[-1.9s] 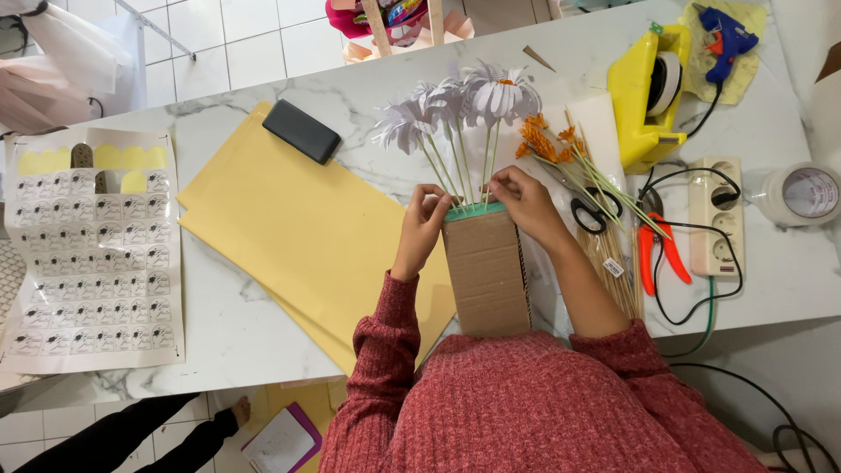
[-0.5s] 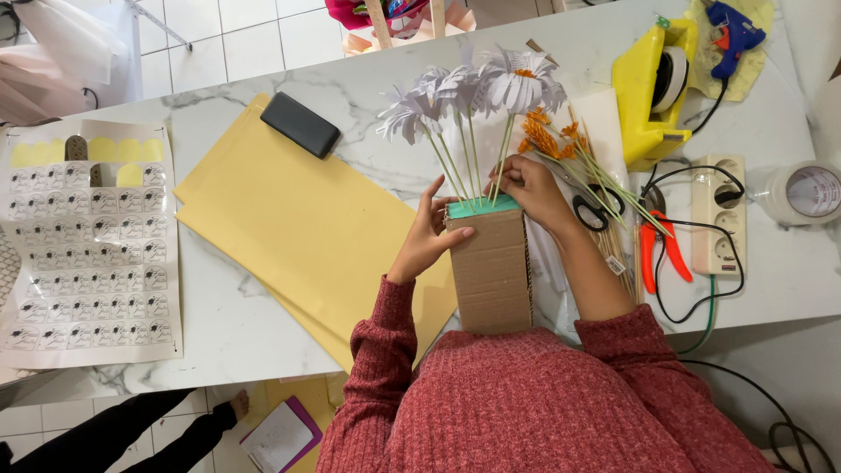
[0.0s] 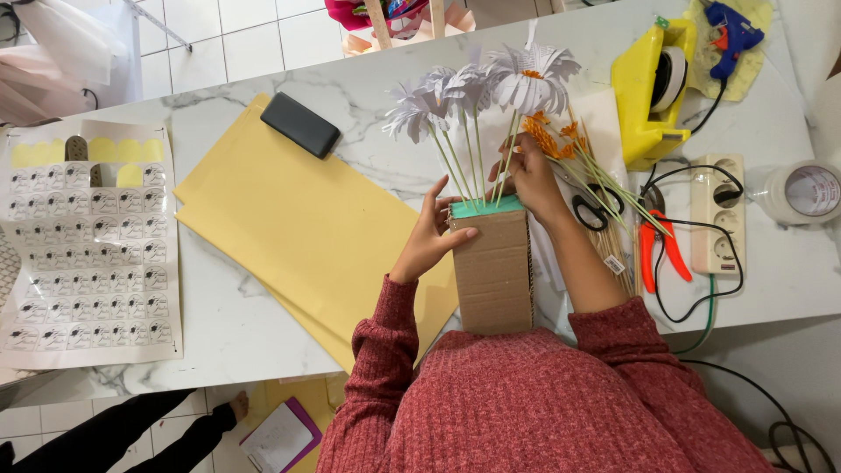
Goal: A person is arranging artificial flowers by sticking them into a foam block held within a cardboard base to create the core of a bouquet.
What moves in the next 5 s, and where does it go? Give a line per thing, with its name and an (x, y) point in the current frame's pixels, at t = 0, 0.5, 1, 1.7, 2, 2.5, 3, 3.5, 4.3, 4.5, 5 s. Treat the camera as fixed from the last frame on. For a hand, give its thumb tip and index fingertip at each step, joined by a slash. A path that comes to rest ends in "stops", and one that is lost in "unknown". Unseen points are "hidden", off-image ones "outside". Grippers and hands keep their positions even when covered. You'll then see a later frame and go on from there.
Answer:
white paper daisy: (536, 76) (529, 74) (523, 68) (518, 54) (526, 61) (526, 74) (521, 78) (517, 74) (508, 72) (503, 68) hidden
left hand: (472, 235)/(440, 179) (470, 236)/(438, 182) (467, 235)/(434, 181) (470, 237)/(439, 184) (473, 240)/(440, 186) (475, 240)/(443, 186) (474, 240)/(442, 187) (472, 236)/(442, 185) (470, 235)/(443, 188) (464, 231)/(452, 196) (457, 196)/(459, 196)
right hand: (505, 150)/(500, 150) (488, 172)/(492, 168) (490, 158)/(488, 157) (496, 155)/(493, 155) (501, 165)/(499, 164) (489, 185)/(495, 189) (487, 190)/(490, 189) (498, 184)/(492, 185) (492, 176)/(485, 176) (492, 224)/(495, 178) (495, 239)/(495, 188)

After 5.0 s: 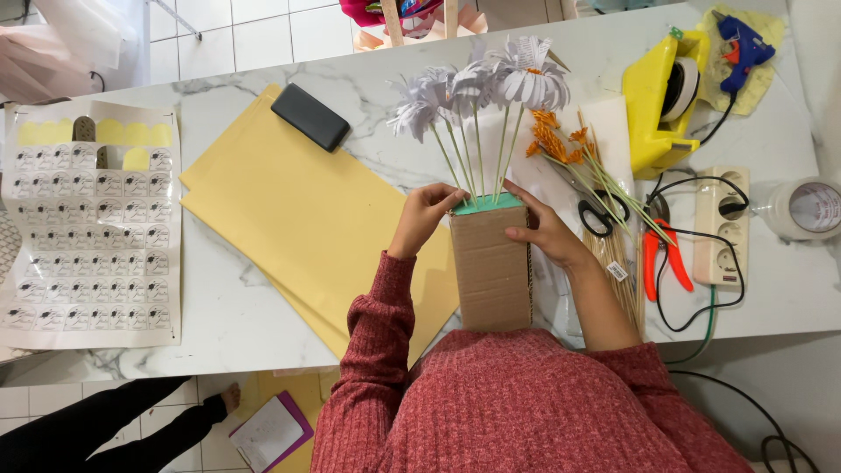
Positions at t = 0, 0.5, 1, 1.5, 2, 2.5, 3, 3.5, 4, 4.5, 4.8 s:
white paper daisy: (420, 108) (407, 103) (410, 97) (403, 94) (375, 78) (389, 80) (403, 96) (414, 106) (411, 107) (410, 111) (418, 104)
left hand: (466, 193)/(469, 193) (457, 182)/(463, 185) (453, 178)/(457, 179) (453, 183)/(455, 183) (430, 170)/(435, 173) (439, 180)/(444, 181) (444, 188)/(449, 192) (455, 199)/(456, 203) (457, 197)/(455, 202) (455, 197)/(451, 193) (436, 197)/(464, 194)

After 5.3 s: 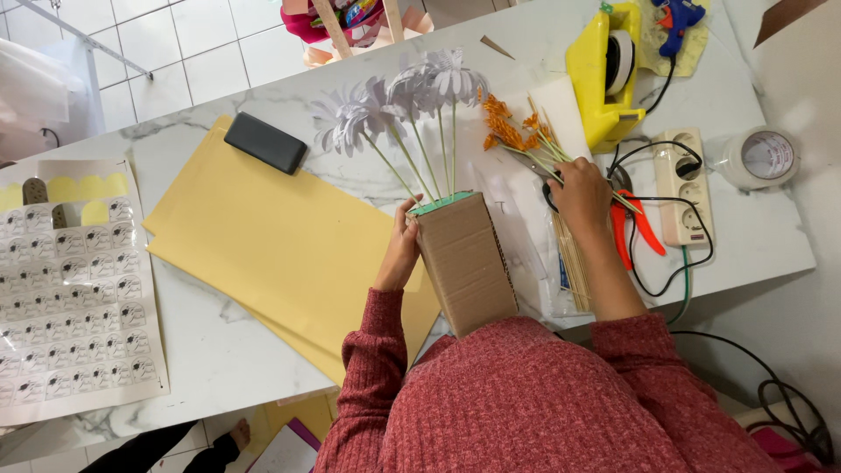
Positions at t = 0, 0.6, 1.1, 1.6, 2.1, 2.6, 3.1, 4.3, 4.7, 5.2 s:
orange spike flower: (506, 133) (577, 78) (534, 60) (494, 36) (418, 53) (418, 74) (422, 81) (384, 138) stops
left hand: (413, 220)/(417, 196) (419, 234)/(399, 200) (427, 236)/(404, 203) (438, 239)/(410, 193) (437, 239)/(408, 192) (436, 242)/(407, 198) (438, 245)/(411, 201) (439, 229)/(415, 196) (419, 219)/(419, 198) (438, 225)/(408, 191)
right hand: (550, 183)/(556, 171) (582, 158)/(571, 159) (526, 176)/(523, 166) (466, 154)/(467, 146) (448, 170)/(447, 168) (453, 187)/(451, 183) (455, 195)/(456, 190) (437, 229)/(448, 191) (444, 234)/(468, 172) (458, 223)/(449, 197)

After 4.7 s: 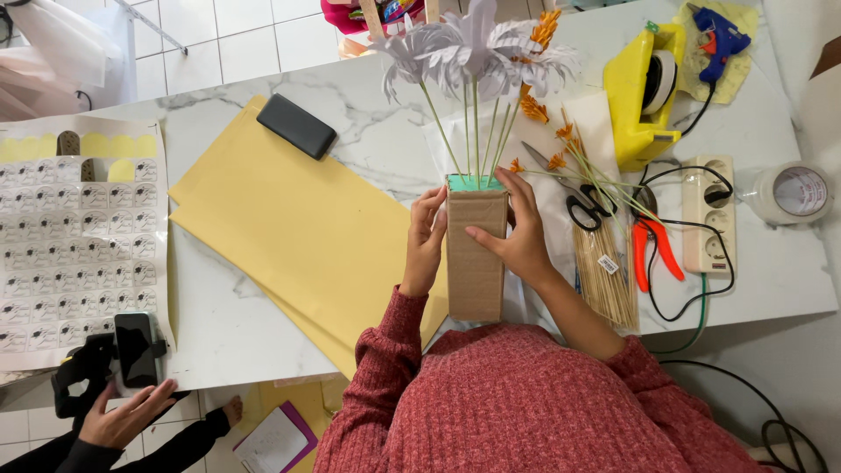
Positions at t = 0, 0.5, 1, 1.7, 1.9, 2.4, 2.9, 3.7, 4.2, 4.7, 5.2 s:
orange spike flower: (534, 108) (534, 108) (534, 108) (534, 108) (534, 108) (534, 108) (528, 118) (501, 153) (503, 145) (598, 76) (582, 50)
left hand: (444, 212)/(447, 191) (463, 221)/(436, 184) (459, 222)/(429, 186) (461, 227)/(437, 189) (461, 229)/(434, 191) (462, 235)/(436, 194) (457, 235)/(436, 196) (452, 235)/(432, 196) (459, 237)/(439, 196) (455, 236)/(436, 198) (462, 239)/(442, 201)
right hand: (469, 229)/(500, 171) (483, 220)/(478, 194) (484, 230)/(487, 180) (497, 229)/(504, 183) (499, 228)/(511, 175) (508, 213)/(514, 172) (592, 205)/(597, 185) (605, 190)/(608, 184) (574, 189)/(569, 175) (576, 172)/(579, 171) (579, 174)/(577, 158)

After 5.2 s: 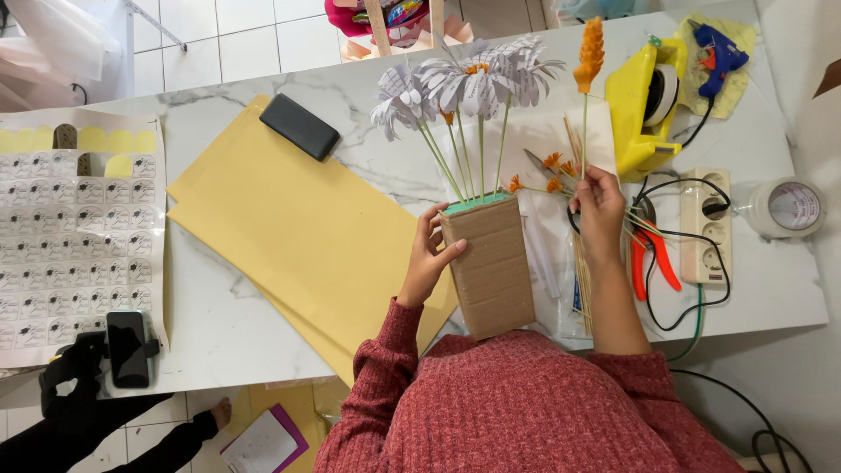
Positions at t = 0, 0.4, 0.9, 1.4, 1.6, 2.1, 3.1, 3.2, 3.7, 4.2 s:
orange spike flower: (589, 60) (623, 64) (633, 60) (614, 65) (581, 70) (599, 71) (498, 36) (493, 36) (453, 42) (467, 46)
left hand: (465, 243)/(445, 205) (465, 245)/(446, 206) (465, 245)/(446, 208) (463, 246)/(447, 209) (465, 245)/(448, 208) (465, 245)/(447, 208) (486, 251)/(457, 210) (486, 251)/(459, 211) (481, 250)/(453, 214) (480, 253)/(455, 218)
right hand: (582, 182)/(580, 166) (576, 182)/(579, 177) (577, 183)/(568, 184) (566, 186)/(559, 185) (561, 189)/(564, 187) (567, 191)/(565, 190) (491, 152)/(492, 154) (490, 154)/(492, 155) (481, 181)/(485, 182) (485, 196)/(491, 198)

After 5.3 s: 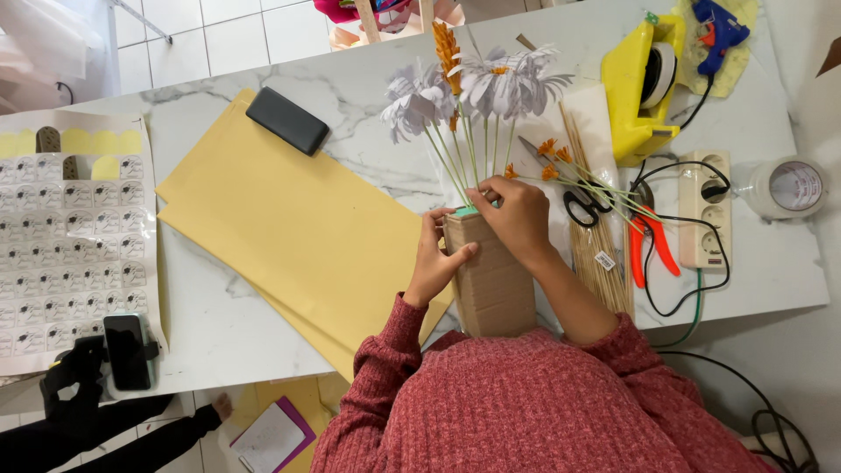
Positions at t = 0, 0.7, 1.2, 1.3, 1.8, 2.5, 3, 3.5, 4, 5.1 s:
cardboard base with green foam block: (490, 272) (491, 273) (492, 271) (491, 271) (480, 259) (471, 258) (480, 268) (479, 271) stops
orange spike flower: (449, 60) (465, 76) (464, 77) (465, 77) (428, 89) stops
small orange flower: (562, 155) (562, 155) (562, 155) (562, 155) (566, 155) (614, 56) (516, 11) (474, 41) (471, 47) (483, 63)
left hand: (474, 245)/(449, 211) (473, 246)/(449, 211) (470, 245)/(447, 211) (470, 245)/(447, 211) (449, 233)/(434, 203) (432, 236)/(426, 204) (446, 243)/(441, 210) (448, 247)/(442, 212) stops
right hand: (472, 192)/(481, 193) (478, 192)/(484, 196) (476, 187)/(479, 191) (474, 189)/(480, 194) (579, 165)/(569, 154) (613, 172)/(598, 162) (488, 162)/(490, 152) (479, 182)/(476, 179) (477, 188)/(475, 185) (479, 195)/(483, 199)

